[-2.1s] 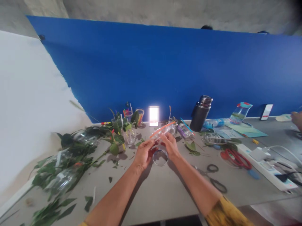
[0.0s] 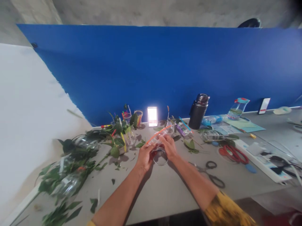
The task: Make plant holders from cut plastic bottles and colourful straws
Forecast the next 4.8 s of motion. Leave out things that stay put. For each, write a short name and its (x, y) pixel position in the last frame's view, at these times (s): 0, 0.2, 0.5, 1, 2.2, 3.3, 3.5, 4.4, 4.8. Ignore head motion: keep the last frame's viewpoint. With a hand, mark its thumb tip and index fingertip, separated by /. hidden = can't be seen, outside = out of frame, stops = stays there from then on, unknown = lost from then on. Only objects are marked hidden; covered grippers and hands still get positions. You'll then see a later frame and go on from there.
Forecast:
clear plastic bottle with orange straw: (159, 136) (160, 137) (159, 138) (157, 138) (157, 133) (155, 133) (153, 131) stops
blue straw: (185, 125) (185, 125) (185, 125) (185, 125) (185, 125) (188, 117) (193, 112) (159, 130) (160, 128)
left hand: (158, 143)/(156, 143) (158, 143)/(156, 142) (157, 143)/(156, 142) (155, 142)/(155, 142) (153, 142)/(151, 142) (150, 140)/(149, 141) (149, 139)/(148, 140) (150, 140)/(147, 139) (154, 142)/(147, 140)

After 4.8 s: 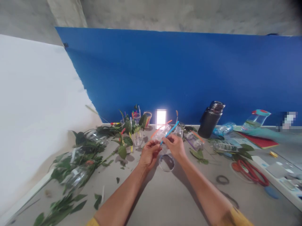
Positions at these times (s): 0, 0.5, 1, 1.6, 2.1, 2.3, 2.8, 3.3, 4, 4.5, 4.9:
blue straw: (170, 132) (169, 133) (168, 135) (166, 137) (166, 136) (168, 136) (168, 136) stops
right hand: (163, 138)/(165, 143) (161, 138)/(165, 141) (161, 139)/(164, 143) (163, 138)/(166, 142) (162, 137)/(164, 141) (160, 138)/(163, 139) (159, 139)/(161, 141) (159, 140)/(161, 141) (163, 136)/(164, 137) stops

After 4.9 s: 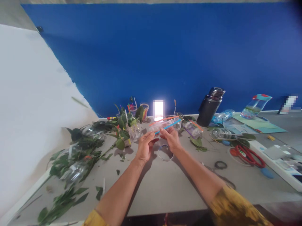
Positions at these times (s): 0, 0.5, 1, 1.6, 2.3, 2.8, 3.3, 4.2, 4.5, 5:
clear plastic bottle with orange straw: (163, 126) (164, 126) (157, 127) (158, 127) (158, 127) (157, 127) (157, 127) (153, 126) (155, 126) (159, 128)
blue straw: (168, 127) (166, 128) (163, 125) (165, 126) (162, 124) (162, 125) (163, 125) (159, 123) (160, 122) (163, 125)
long brown twig: hidden hidden hidden hidden (197, 126) (194, 126) (194, 130) (193, 143) (192, 158) (194, 157)
right hand: (160, 129)/(161, 128) (159, 129)/(160, 128) (158, 129)/(156, 128) (155, 131)/(157, 131) (196, 119)/(195, 121) (198, 127)/(196, 128) unknown

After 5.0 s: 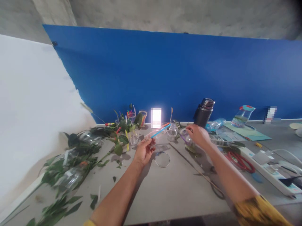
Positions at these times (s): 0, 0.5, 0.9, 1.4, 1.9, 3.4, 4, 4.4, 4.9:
blue straw: (160, 131) (160, 131) (160, 130) (160, 130) (159, 130) (153, 128) stops
right hand: (188, 131)/(186, 130) (182, 125)/(181, 127) (185, 129)/(182, 129) (184, 127)/(182, 128) (187, 126)/(185, 127) (154, 136)/(156, 140) (154, 137)/(156, 141) (154, 138)/(155, 141) (158, 133)/(161, 133)

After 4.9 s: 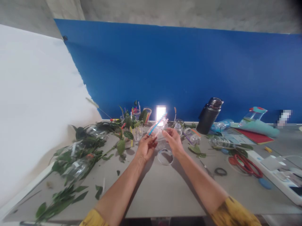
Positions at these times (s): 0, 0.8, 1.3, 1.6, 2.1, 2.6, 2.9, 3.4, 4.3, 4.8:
clear plastic bottle with orange straw: (157, 129) (165, 130) (162, 132) (163, 132) (165, 131) (168, 131) (167, 130) (165, 131) (164, 131) (162, 132)
blue straw: (157, 126) (165, 126) (163, 129) (164, 128) (165, 128) (168, 126) (166, 127) (165, 127) (164, 127) (161, 127)
pale pink straw: (162, 128) (166, 130) (164, 132) (164, 132) (166, 132) (168, 130) (167, 131) (166, 131) (166, 131) (164, 132)
left hand: (157, 137)/(152, 135) (161, 137)/(159, 139) (162, 138)/(160, 138) (162, 138)/(161, 139) (162, 138)/(161, 138) (162, 138)/(160, 137) (162, 137)/(160, 137) (161, 137)/(157, 138) stops

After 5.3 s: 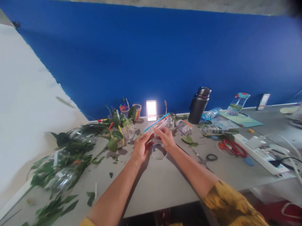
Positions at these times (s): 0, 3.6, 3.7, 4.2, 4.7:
clear plastic bottle with orange straw: (157, 126) (143, 123) (141, 124) (138, 122) (137, 120)
blue straw: (157, 122) (142, 118) (141, 119) (136, 117) (133, 115)
pale pink straw: (159, 126) (146, 120) (144, 120) (139, 119) (137, 118)
clear bottle holder with yellow and white straws: (128, 132) hidden hidden hidden (120, 132)
left hand: (151, 134)/(150, 134) (140, 130)/(139, 131) (139, 129)/(139, 131) (135, 128)/(135, 128) (132, 128)/(132, 127)

